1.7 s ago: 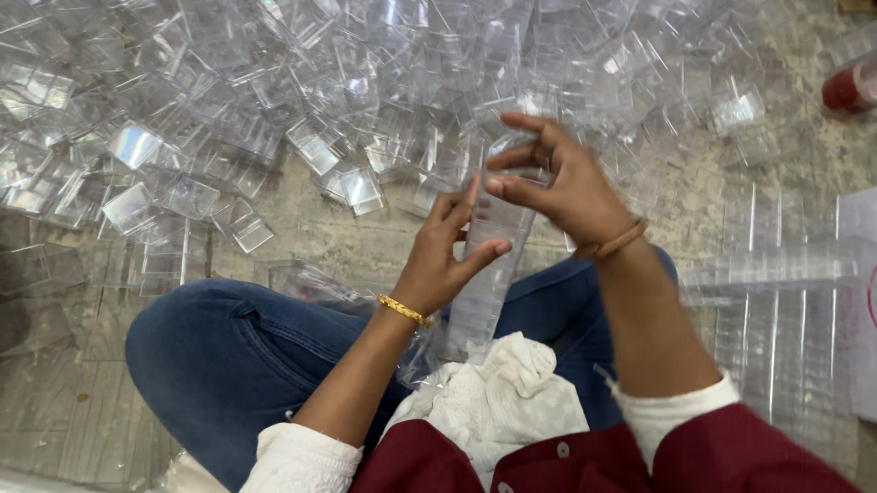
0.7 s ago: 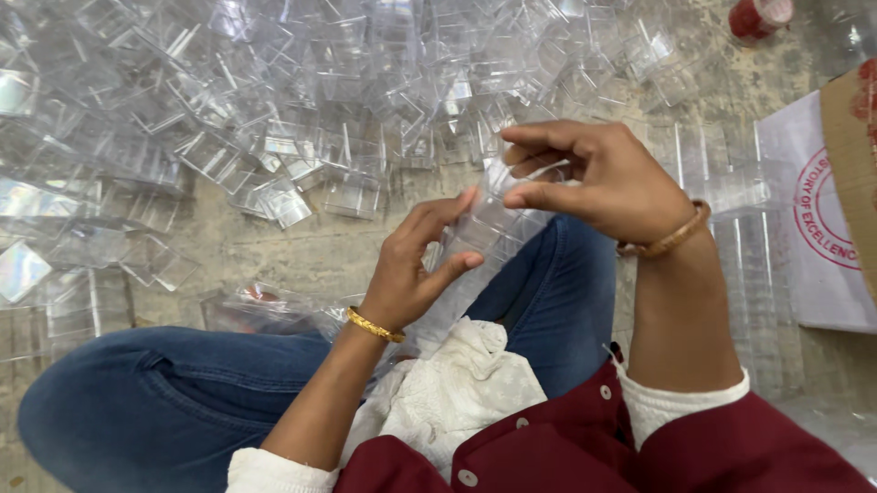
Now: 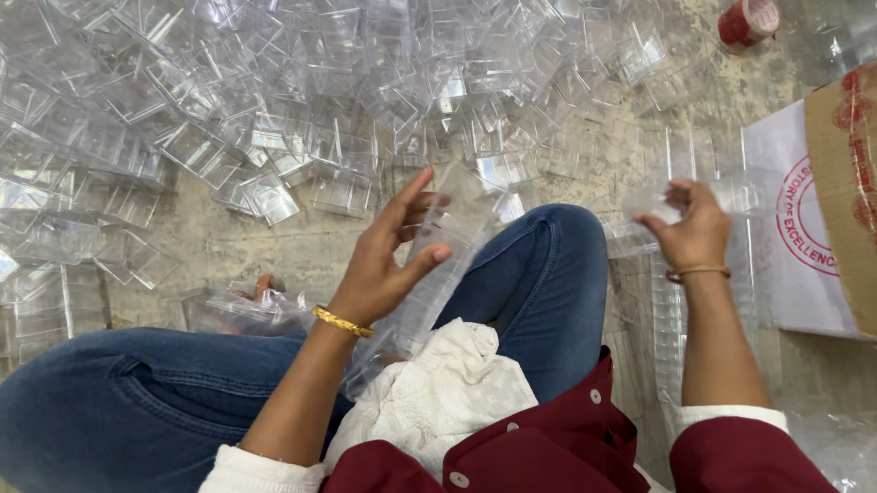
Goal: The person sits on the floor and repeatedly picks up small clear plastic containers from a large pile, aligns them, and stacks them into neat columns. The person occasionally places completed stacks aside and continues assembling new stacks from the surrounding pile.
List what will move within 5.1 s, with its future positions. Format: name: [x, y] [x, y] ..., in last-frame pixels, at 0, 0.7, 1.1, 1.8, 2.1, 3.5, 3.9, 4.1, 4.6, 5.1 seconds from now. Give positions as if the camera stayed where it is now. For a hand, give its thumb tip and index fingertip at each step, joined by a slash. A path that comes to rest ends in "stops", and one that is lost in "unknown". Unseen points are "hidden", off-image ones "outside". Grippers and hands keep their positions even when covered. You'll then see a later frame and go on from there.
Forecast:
tall stack of wide clear containers: [438, 267] [424, 254] [438, 252] [466, 255] [468, 268] [389, 206] [280, 162] [278, 167] [195, 127] [174, 160]
small clear container: [655, 208] [605, 205] hidden hidden hidden hidden hidden hidden hidden hidden
small clear container: hidden hidden hidden hidden hidden hidden [422, 249] [409, 250] [445, 224] [444, 226]
left hand: [449, 252]/[427, 176] [427, 238]/[415, 177] [441, 254]/[430, 194] [445, 279]/[446, 233] [441, 286]/[447, 254] [379, 228]/[374, 203] [298, 188]/[261, 175] [301, 207]/[266, 181] [263, 193]/[223, 147] [237, 214]/[200, 150]
right hand: [634, 213]/[673, 181] [586, 215]/[612, 178] [579, 192]/[604, 150] [548, 193]/[542, 191] [554, 238]/[538, 227] [449, 189]/[443, 152] [424, 254]/[428, 205] [405, 274]/[402, 227] [430, 249]/[435, 172] [427, 258]/[436, 181]

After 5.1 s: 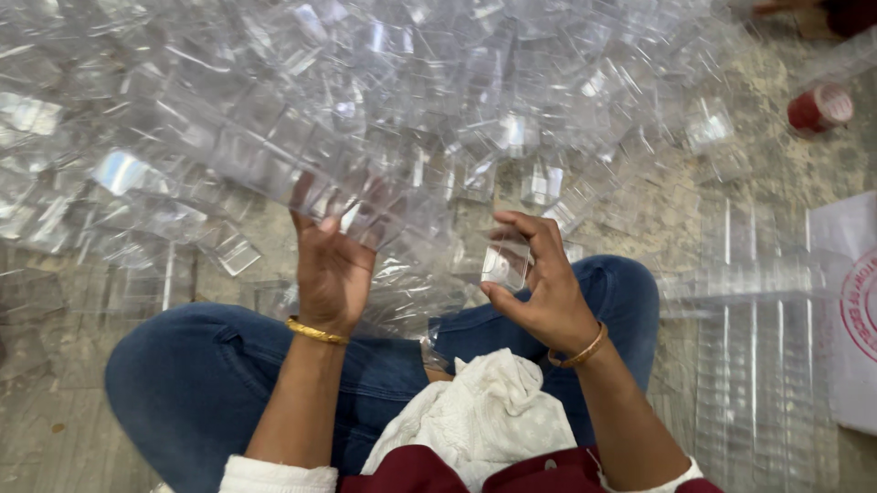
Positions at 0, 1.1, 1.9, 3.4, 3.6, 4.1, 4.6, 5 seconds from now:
tall stack of wide clear containers: [295, 171] [489, 238] [452, 200] [393, 187] [408, 177] [417, 192] [463, 197] [480, 231]
small clear container: [506, 262] [661, 271] hidden hidden hidden hidden hidden hidden
left hand: [336, 224]/[312, 166] [482, 326]/[462, 258] [450, 268]/[413, 214] [432, 235]/[407, 203] [431, 235]/[423, 213] [394, 227]/[427, 213] [420, 242]/[454, 233] [439, 254]/[470, 257]
right hand: [485, 288]/[505, 219] [648, 289]/[675, 251] [562, 256]/[575, 229] [481, 280]/[489, 245] [461, 289]/[493, 247] [439, 327]/[453, 269] [464, 316]/[470, 278] [487, 299]/[498, 261]

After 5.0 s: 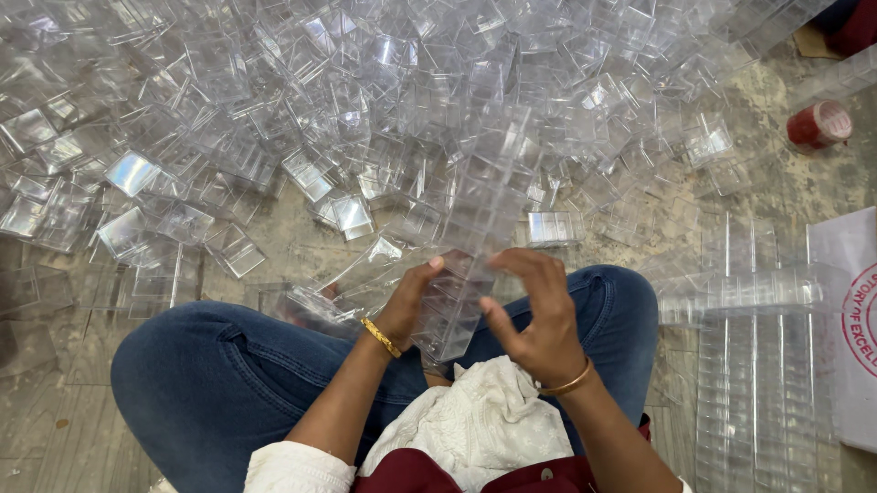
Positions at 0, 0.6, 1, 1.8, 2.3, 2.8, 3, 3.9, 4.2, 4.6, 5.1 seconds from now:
tall stack of wide clear containers: [476, 233] [502, 255] [514, 267] [546, 251] [448, 262] [416, 291] stops
short stack of clear containers: hidden hidden hidden hidden hidden hidden [397, 184] [385, 174] [372, 170] [360, 176] [376, 183]
few nested small clear containers: hidden hidden hidden hidden hidden hidden hidden hidden [444, 191] [453, 233] [546, 267]
left hand: [437, 258]/[469, 263] [455, 276]/[478, 287] [461, 288]/[478, 301] [420, 309]/[414, 297] [405, 336]/[401, 326] [366, 186]/[372, 187] [378, 196]/[378, 201] [372, 172]/[344, 140] [344, 154]/[315, 128] [328, 142]/[318, 127] [338, 155]/[336, 110]
right hand: [484, 303]/[495, 265] [528, 271]/[542, 242] [576, 244]/[609, 197] [494, 275]/[496, 250] [413, 309]/[415, 295] [438, 282]/[429, 251] [426, 256]/[434, 213] [440, 229]/[431, 207] [434, 228]/[429, 191] [451, 247]/[464, 219] [548, 288]/[568, 241]

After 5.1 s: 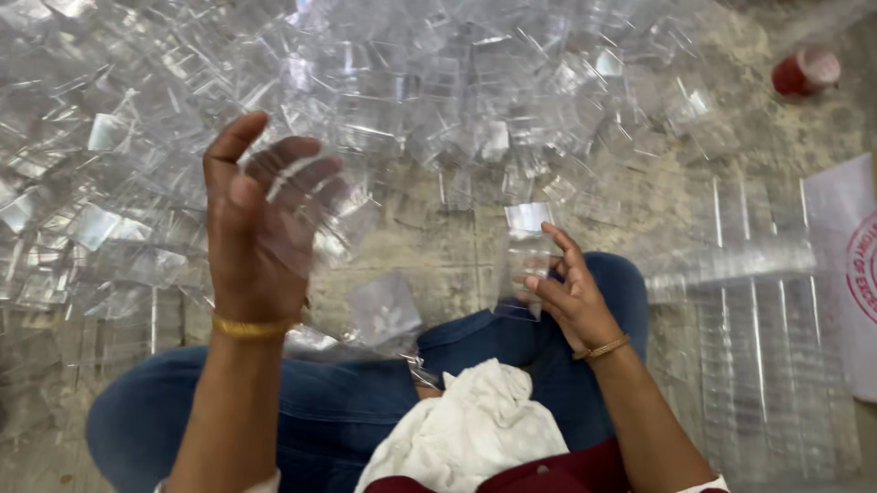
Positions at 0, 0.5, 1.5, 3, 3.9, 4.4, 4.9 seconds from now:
long narrow column of clear containers: [733, 263] [733, 263] [733, 263] [733, 263] [737, 299] [726, 302] outside
short stack of clear containers: [315, 212] [509, 255] [496, 254] [542, 343] [543, 341] [567, 319] [599, 316]
few nested small clear containers: [526, 260] [577, 301] [636, 351] [729, 251] hidden hidden hidden
left hand: [261, 193]/[264, 140] [482, 237]/[473, 240] [520, 272]/[430, 225] [522, 304]/[538, 291] [522, 303]/[541, 293] [544, 284]/[570, 268] [600, 294]/[583, 247]
right hand: [530, 282]/[547, 230] [599, 316]/[600, 283] [625, 349]/[647, 316] [693, 268]/[804, 240] [705, 312]/[838, 304] [647, 305]/[715, 305] [875, 260]/outside

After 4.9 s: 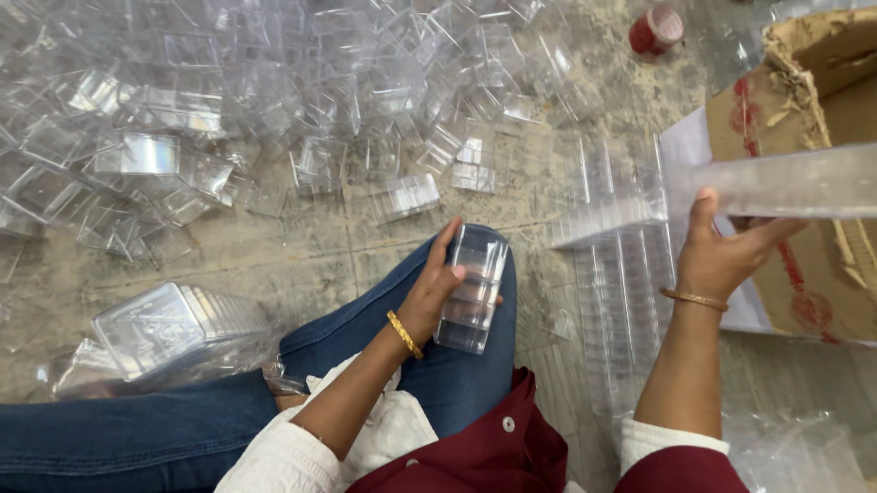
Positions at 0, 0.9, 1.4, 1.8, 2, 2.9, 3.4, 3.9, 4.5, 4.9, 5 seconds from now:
long narrow column of clear containers: [781, 186] [700, 177] [788, 188] [726, 271] [707, 269] [689, 271] stops
short stack of clear containers: [471, 289] [471, 290] [465, 291] [461, 292] [462, 295] [371, 284] [379, 290] [380, 280] [356, 253] [443, 303] [442, 303]
small clear container: hidden hidden hidden hidden hidden [480, 168] [465, 192] [415, 285] [448, 327] hidden hidden
left hand: [464, 267]/[455, 219] [462, 267]/[458, 223] [457, 268]/[458, 225] [454, 269]/[457, 224] [454, 270]/[453, 225] [322, 246]/[357, 213] [332, 250]/[359, 215] [346, 245]/[340, 214] [329, 248]/[335, 215] [440, 321]/[408, 228] [437, 325]/[404, 225]
right hand: [706, 204]/[812, 205] [601, 226]/[671, 218] [674, 272]/[741, 244] [695, 338]/[758, 316] [686, 337]/[737, 312] [488, 197]/[495, 129] [470, 212]/[459, 170] [394, 302]/[419, 231] [448, 323]/[459, 265] [460, 267]/[496, 222] [455, 277]/[492, 230]

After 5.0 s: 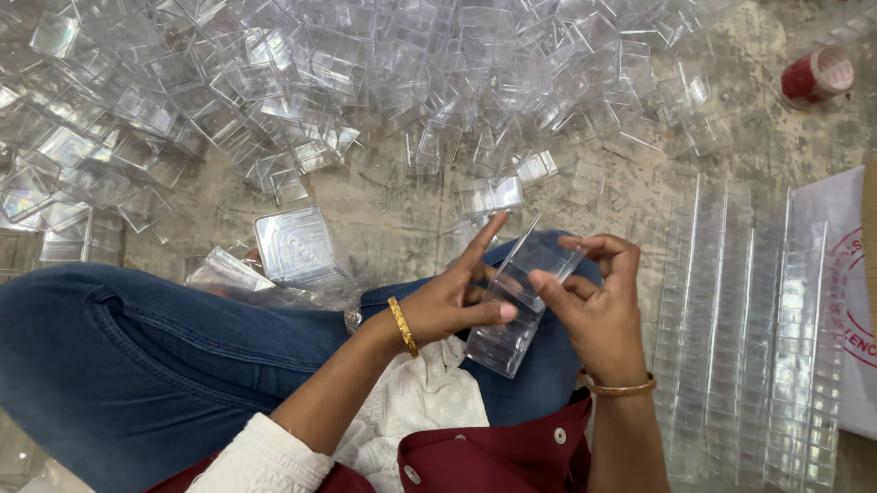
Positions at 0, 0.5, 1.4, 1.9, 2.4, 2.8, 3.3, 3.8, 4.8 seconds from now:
short stack of clear containers: [521, 299] [518, 302] [487, 249] [478, 278] [474, 279] [468, 281] [471, 283] [457, 274] [430, 278]
single clear plastic cup: hidden hidden [640, 286] [624, 351] [669, 312] [639, 285] [643, 277] hidden hidden
left hand: [513, 317]/[500, 216] [520, 298]/[507, 219] [457, 233]/[467, 199] [463, 241]/[483, 225] [459, 237]/[479, 228] [454, 239]/[474, 229] [459, 243]/[477, 233] [425, 233]/[458, 229] [403, 233]/[418, 234]
right hand: [540, 277]/[587, 240] [547, 292]/[574, 233] [640, 278]/[653, 281] [614, 381]/[644, 343] [647, 315]/[690, 287] [622, 292]/[660, 264] [616, 289]/[660, 255] unknown

